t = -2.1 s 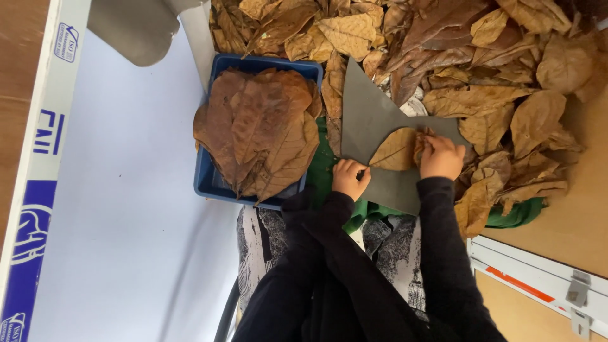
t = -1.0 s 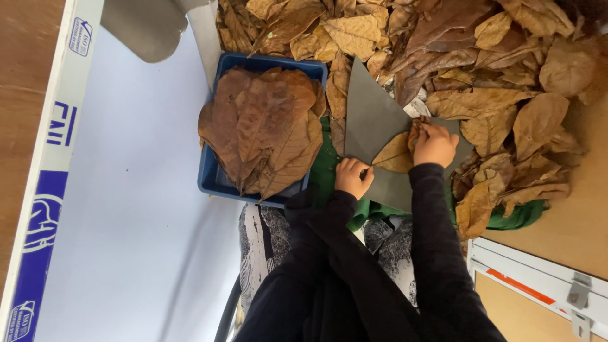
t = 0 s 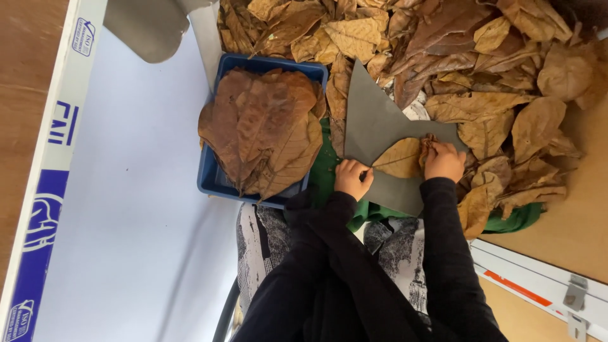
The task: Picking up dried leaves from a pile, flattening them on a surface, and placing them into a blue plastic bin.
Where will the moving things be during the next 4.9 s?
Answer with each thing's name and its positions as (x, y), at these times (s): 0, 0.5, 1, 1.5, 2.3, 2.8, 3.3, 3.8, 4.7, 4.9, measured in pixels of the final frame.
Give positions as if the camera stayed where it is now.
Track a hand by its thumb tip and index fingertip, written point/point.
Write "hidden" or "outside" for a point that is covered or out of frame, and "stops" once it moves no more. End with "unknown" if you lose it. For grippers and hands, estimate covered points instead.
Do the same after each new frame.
small tan oval leaf: (402, 158) (409, 155) (397, 158) (409, 154) (402, 159) (258, 83) (240, 121) stops
crumpled wad of leaves: (427, 152) (368, 163) (415, 138) (379, 161) (432, 160) (411, 179) (403, 172) (404, 171) (440, 181) (396, 173)
left hand: (372, 170)/(368, 171) (368, 173)/(364, 172) (372, 170)/(368, 171) (369, 172)/(366, 170) (371, 167)/(368, 166) (241, 133)/(239, 131) (326, 130)/(318, 121) (403, 101)/(396, 101) (371, 170)/(365, 150) (364, 175)/(363, 168)
right hand: (432, 149)/(434, 144) (375, 158)/(372, 155) (421, 136)/(422, 132) (385, 159)/(382, 153) (439, 155)/(441, 149) (415, 176)/(417, 168) (410, 169)/(410, 165) (407, 170)/(407, 166) (448, 177)/(457, 172) (405, 168)/(407, 161)

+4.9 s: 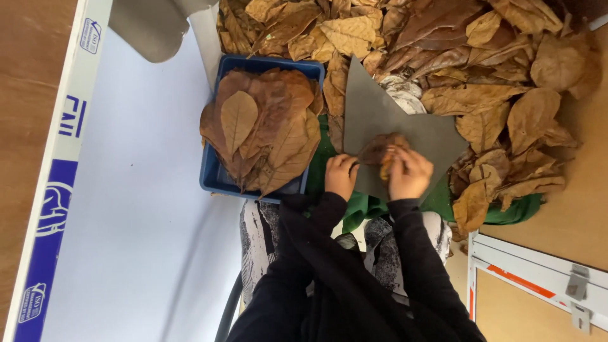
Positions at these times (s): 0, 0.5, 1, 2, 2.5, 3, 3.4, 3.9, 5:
crumpled wad of leaves: (388, 162) (398, 138) (404, 149) (377, 142) (398, 146) (366, 156) (388, 136) stops
left hand: (358, 167)/(356, 160) (355, 161)/(354, 162) (363, 166)/(363, 160) (364, 180)/(358, 158) stops
right hand: (397, 157)/(397, 150) (405, 137)/(403, 132) (414, 140)/(409, 140) (384, 140)/(383, 137) (405, 143)/(404, 139) (371, 153)/(365, 152) (396, 130)/(393, 127) stops

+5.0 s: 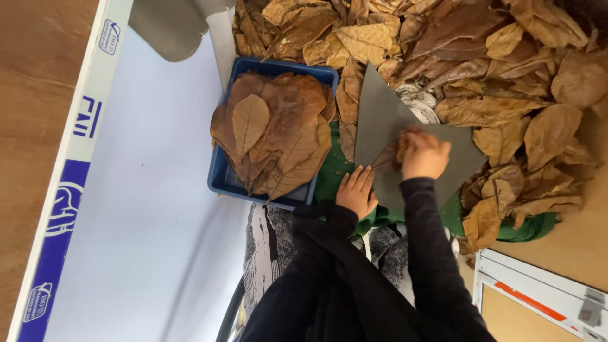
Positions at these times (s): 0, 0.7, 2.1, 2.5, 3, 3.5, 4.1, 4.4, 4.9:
crumpled wad of leaves: (405, 145) (418, 164) (423, 164) (374, 170) (415, 145) (381, 168) (429, 180) (448, 188) (371, 169)
small reddish-brown leaf: (389, 155) (395, 157) (398, 159) (404, 153) (397, 158) (406, 153) (403, 158) (403, 153) (406, 158)
left hand: (374, 192)/(374, 169) (372, 193)/(373, 172) (375, 195)/(378, 172) (373, 194)/(373, 176) (374, 195)/(379, 170) (374, 194)/(376, 173) (376, 172)/(379, 171) (380, 166)/(378, 163) (367, 172)/(364, 167)
right hand: (414, 142)/(411, 137) (423, 163)/(423, 156) (430, 159)/(432, 153) (380, 164)/(377, 161) (423, 140)/(422, 135) (387, 165)/(382, 160) (436, 175)/(437, 168) (458, 183)/(459, 175) (379, 164)/(376, 160)

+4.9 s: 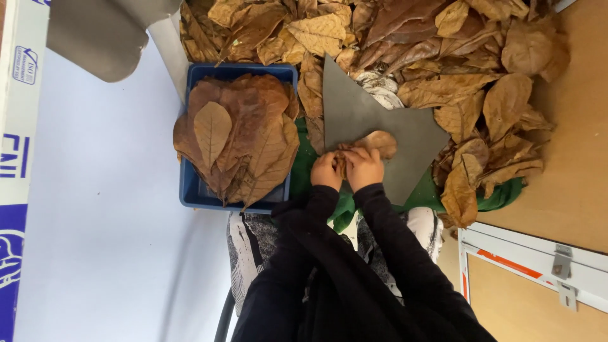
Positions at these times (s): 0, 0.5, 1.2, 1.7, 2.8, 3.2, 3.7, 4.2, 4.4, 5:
crumpled wad of leaves: (341, 161) (378, 134) (379, 155) (387, 150) (339, 159) (386, 152) (351, 163) (383, 138) (391, 148) (373, 157)
small reddish-brown leaf: (375, 144) (363, 151) (366, 149) (368, 149) (375, 145) (367, 151) (372, 145) (365, 151) (362, 148) (240, 114)
left hand: (340, 164)/(336, 159) (344, 161)/(339, 159) (343, 158)/(338, 159) (343, 159)/(339, 159) (339, 163)/(335, 163) (343, 160)/(338, 160) (339, 160)/(336, 159) (341, 161)/(336, 160) (335, 158)/(331, 158) (214, 137)/(210, 139)
right hand: (348, 155)/(344, 152) (383, 127)/(383, 124) (386, 151)/(384, 146) (395, 145)/(394, 139) (345, 153)/(341, 150) (393, 150)/(393, 145) (359, 157)/(355, 154) (388, 136)/(389, 130) (396, 139)/(398, 134) (378, 155)/(377, 150)

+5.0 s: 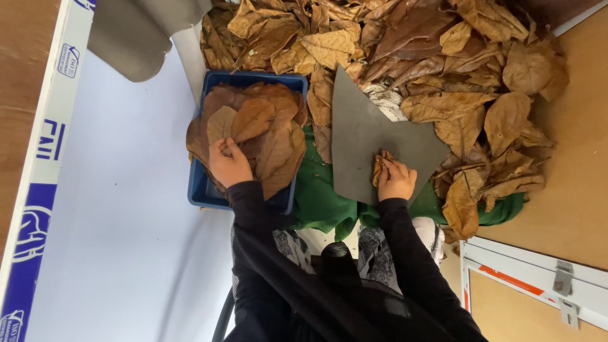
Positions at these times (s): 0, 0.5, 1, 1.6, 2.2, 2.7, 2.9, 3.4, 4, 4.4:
crumpled wad of leaves: (380, 167) (382, 166) (383, 168) (390, 166) (404, 187) (351, 173) (370, 158) (394, 144) (404, 159) (386, 159)
torn dark brown leaf: hidden hidden hidden (421, 37) (393, 152) (392, 163) (383, 157) (378, 160) (379, 158) (373, 159)
left hand: (228, 140)/(224, 141) (290, 302)/(323, 289) (306, 217)/(310, 225) (388, 59)/(380, 56) (356, 147)/(353, 147) (347, 168)/(347, 165) stops
right hand: (385, 165)/(385, 160) (389, 166)/(387, 160) (388, 166)/(387, 161) (394, 167)/(393, 160) (425, 176)/(424, 171) (358, 169)/(352, 163) (376, 155)/(372, 148) (401, 140)/(401, 134) (410, 157)/(410, 152) (394, 157)/(392, 153)

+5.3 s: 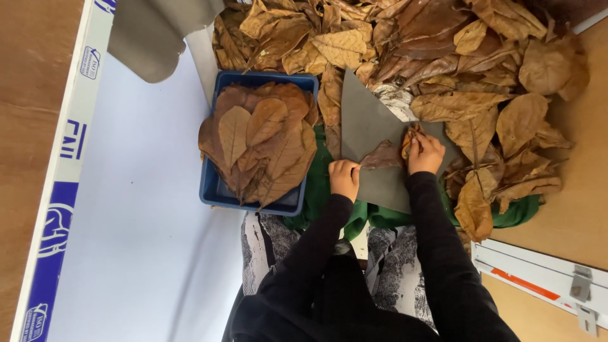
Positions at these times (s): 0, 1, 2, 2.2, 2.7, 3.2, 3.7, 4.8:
crumpled wad of leaves: (409, 142) (370, 153) (383, 151) (406, 147) (391, 148) (398, 145) (388, 146) (462, 160)
torn dark brown leaf: (386, 156) (407, 147) (409, 144) (393, 148) (405, 140) (387, 151) hidden (422, 129)
left hand: (359, 167)/(358, 168) (366, 164)/(364, 162) (367, 162)/(365, 163) (368, 161)/(366, 163) (366, 163)/(366, 164) (367, 163)/(365, 164) (367, 162)/(365, 164) (399, 149)/(400, 145)
right hand: (414, 139)/(416, 133) (375, 148)/(373, 145) (388, 148)/(387, 143) (412, 144)/(414, 139) (400, 145)/(397, 139) (405, 143)/(405, 138) (396, 141)/(395, 135) (473, 150)/(478, 145)

